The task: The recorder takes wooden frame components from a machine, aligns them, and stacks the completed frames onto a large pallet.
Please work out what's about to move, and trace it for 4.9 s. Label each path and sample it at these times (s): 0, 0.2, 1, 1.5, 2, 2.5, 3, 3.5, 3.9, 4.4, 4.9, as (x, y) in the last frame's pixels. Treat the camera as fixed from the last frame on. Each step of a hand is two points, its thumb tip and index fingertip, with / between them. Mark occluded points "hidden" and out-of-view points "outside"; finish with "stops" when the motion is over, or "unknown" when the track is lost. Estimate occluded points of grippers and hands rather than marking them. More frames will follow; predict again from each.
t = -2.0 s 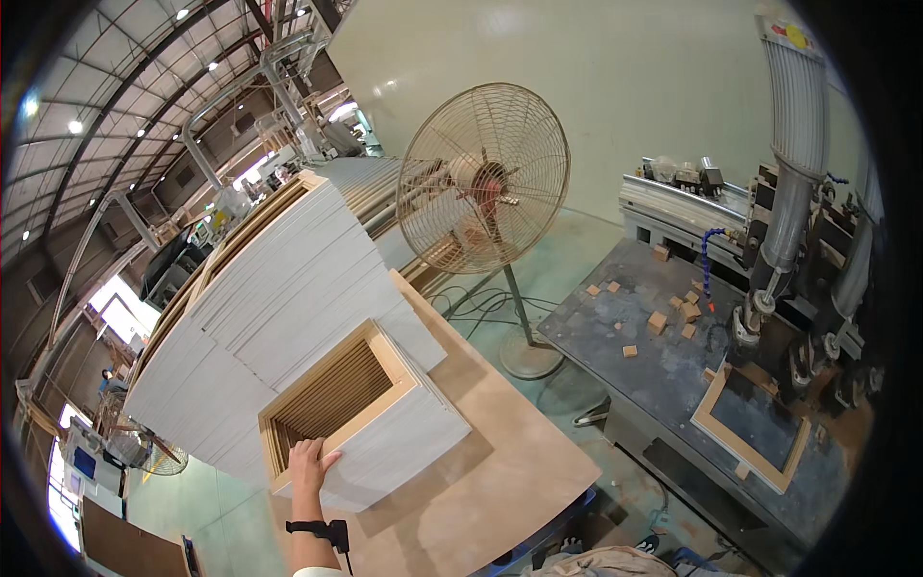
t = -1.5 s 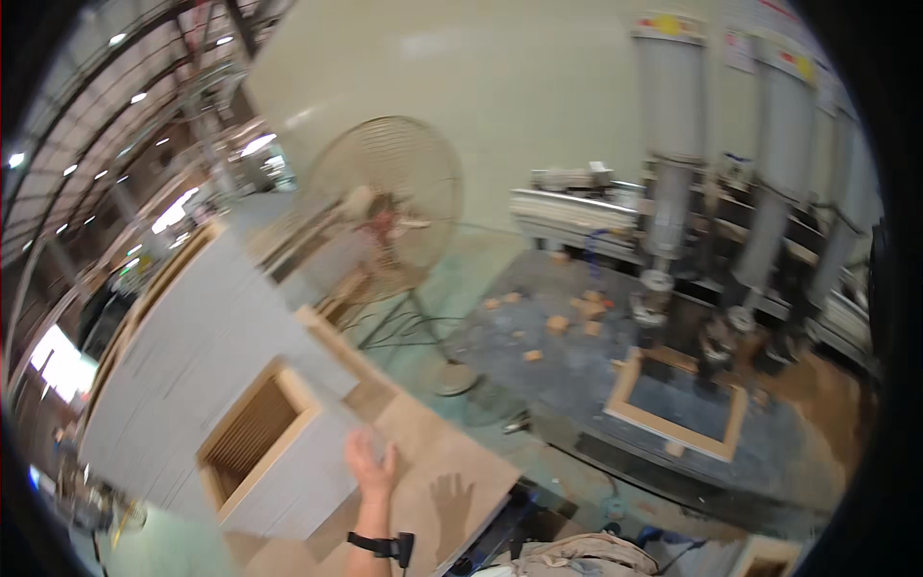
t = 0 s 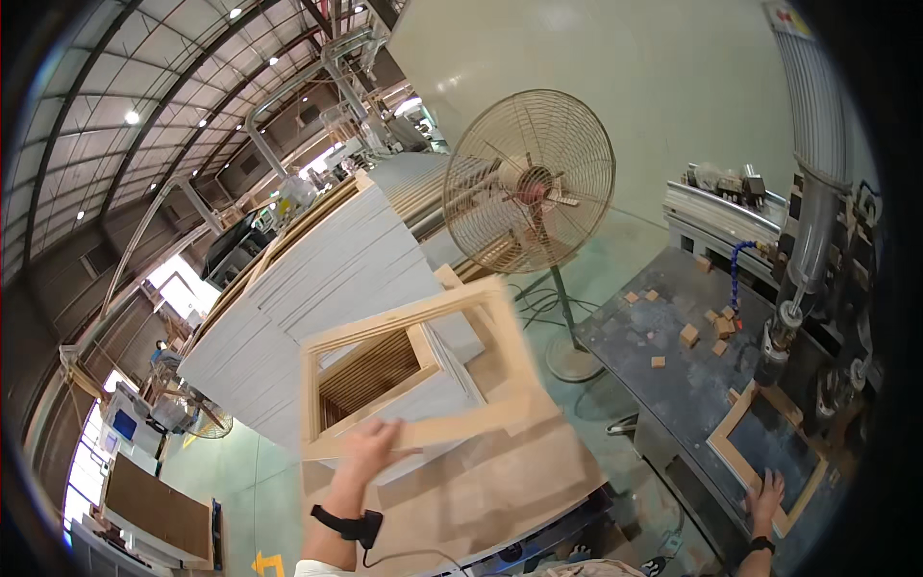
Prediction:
rectangular wooden frame: (418, 375) (358, 383) (361, 376) (361, 376) (361, 376) (361, 376) (361, 376) hidden hidden hidden hidden
rectangular wooden frame: (767, 454) (765, 453) (782, 453) (771, 459) (678, 490) (482, 402) (367, 418) (335, 383) (359, 366) (487, 347) (487, 347)
left hand: (421, 454)/(407, 426) (365, 435)/(346, 417) (657, 461)/(663, 433) (719, 502)/(735, 483) (599, 524)/(618, 514) (444, 486)/(452, 463) (378, 488)/(369, 468) (358, 435)/(338, 422) (359, 429)/(343, 414) (662, 467)/(673, 437) (711, 499)/(733, 477)

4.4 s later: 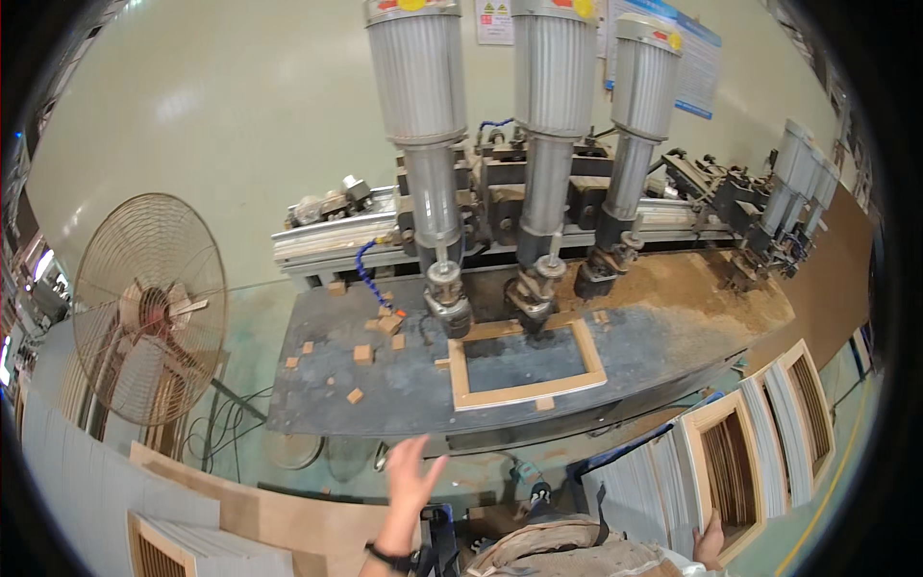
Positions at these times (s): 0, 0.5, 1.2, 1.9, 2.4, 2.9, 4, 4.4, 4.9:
rectangular wooden frame: (525, 364) (510, 373) (390, 509) outside outside outside outside hidden hidden
rectangular wooden frame: (725, 476) (582, 386) (516, 367) (514, 363) (514, 363) (513, 367) outside hidden (177, 544)
rectangular wooden frame: hidden hidden hidden hidden (718, 458) (599, 390) (513, 366) stops
left hand: (438, 464)/(419, 441) (506, 432)/(503, 406) outside/(389, 571) unknown
right hand: (696, 533)/(719, 509) (625, 446)/(623, 421) (547, 403)/(541, 383) (598, 397)/(595, 377) (692, 504)/(704, 492) (629, 443)/(625, 415) (522, 411)/(515, 389) (578, 419)/(570, 400) (684, 503)/(700, 477)

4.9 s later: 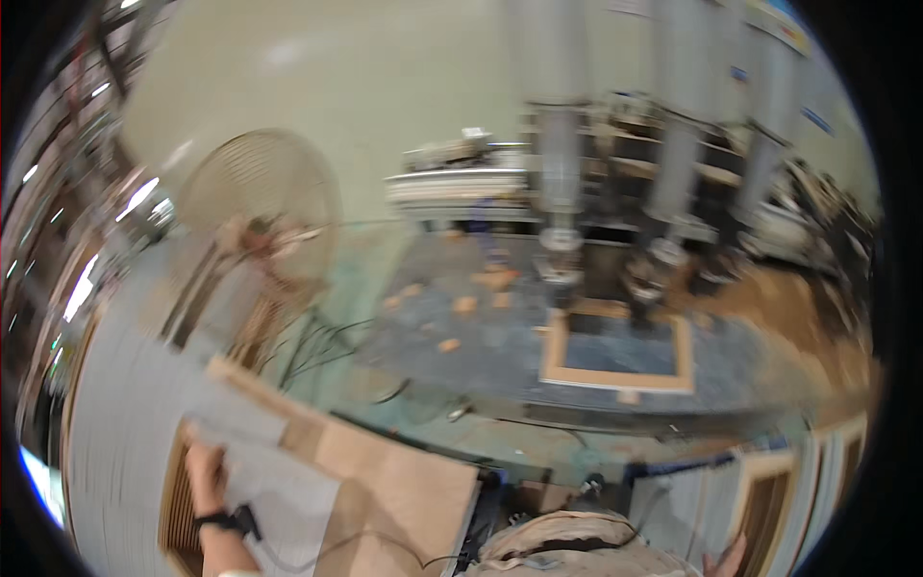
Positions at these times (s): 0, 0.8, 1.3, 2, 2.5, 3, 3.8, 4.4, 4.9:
rectangular wooden frame: (617, 348) (615, 351) (599, 431) (231, 484) (193, 503) (190, 490) (190, 490) (190, 490) hidden
rectangular wooden frame: (760, 516) (710, 425) (633, 360) (616, 353) (621, 350) (621, 350) (588, 437) (171, 492) (183, 498)
rectangular wooden frame: hidden hidden hidden hidden hidden hidden (632, 355) (614, 350) (214, 477)
left hand: (217, 456)/(212, 446) (589, 403)/(583, 376) (574, 476)/(581, 460) (288, 567)/(249, 554) (228, 554)/(208, 550) (474, 413)/(462, 389) (550, 480)/(559, 466) (230, 563)/(195, 552) (218, 551)/(197, 549)
right hand: (712, 549)/(737, 528) (706, 516)/(723, 485) (644, 417)/(645, 395) (620, 390)/(621, 361) unknown

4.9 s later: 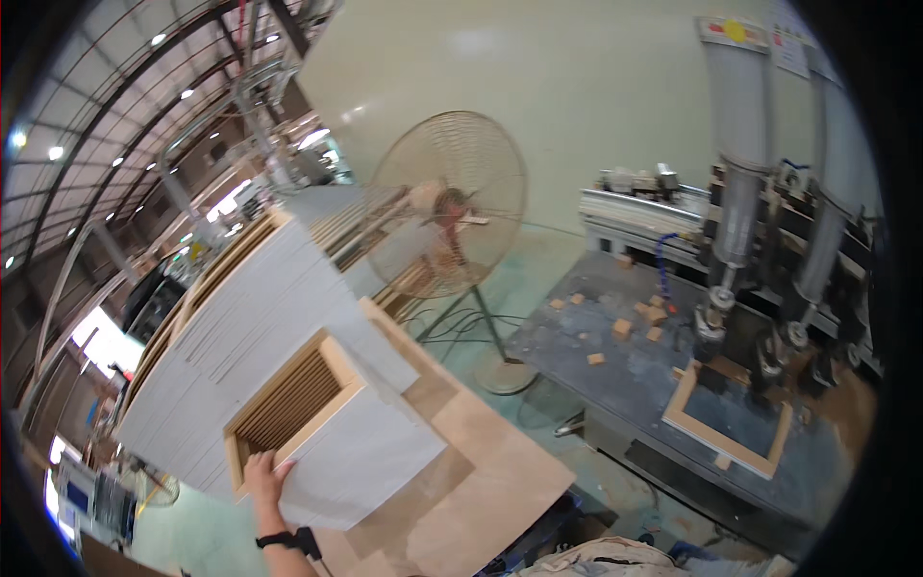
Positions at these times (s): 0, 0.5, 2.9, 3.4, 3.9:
rectangular wooden frame: (293, 408) (329, 383) hidden hidden hidden
rectangular wooden frame: hidden hidden (743, 401) (709, 436) (609, 452)
rectangular wooden frame: hidden hidden hidden (773, 434) (732, 399)
left hand: (293, 465)/(272, 457) (650, 434)/(653, 408) (536, 411)/(527, 387) (675, 478)/(686, 462) (541, 497)/(567, 486)

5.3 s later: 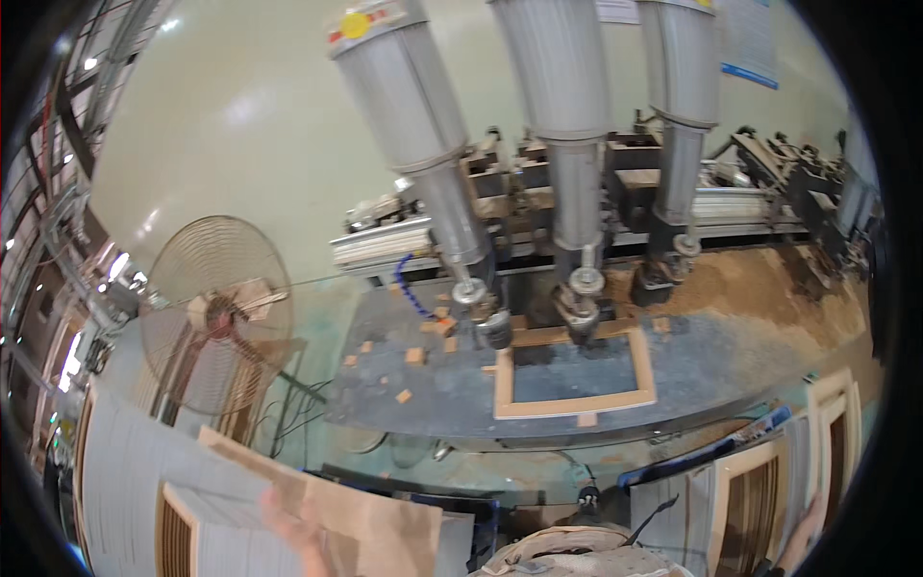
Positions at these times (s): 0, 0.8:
rectangular wooden frame: (573, 369) (547, 472)
rectangular wooden frame: (834, 447) (597, 372)
left hand: (305, 502)/(273, 494) (521, 516)/(528, 507)
right hand: (825, 478)/(838, 460) (624, 425)/(622, 404)

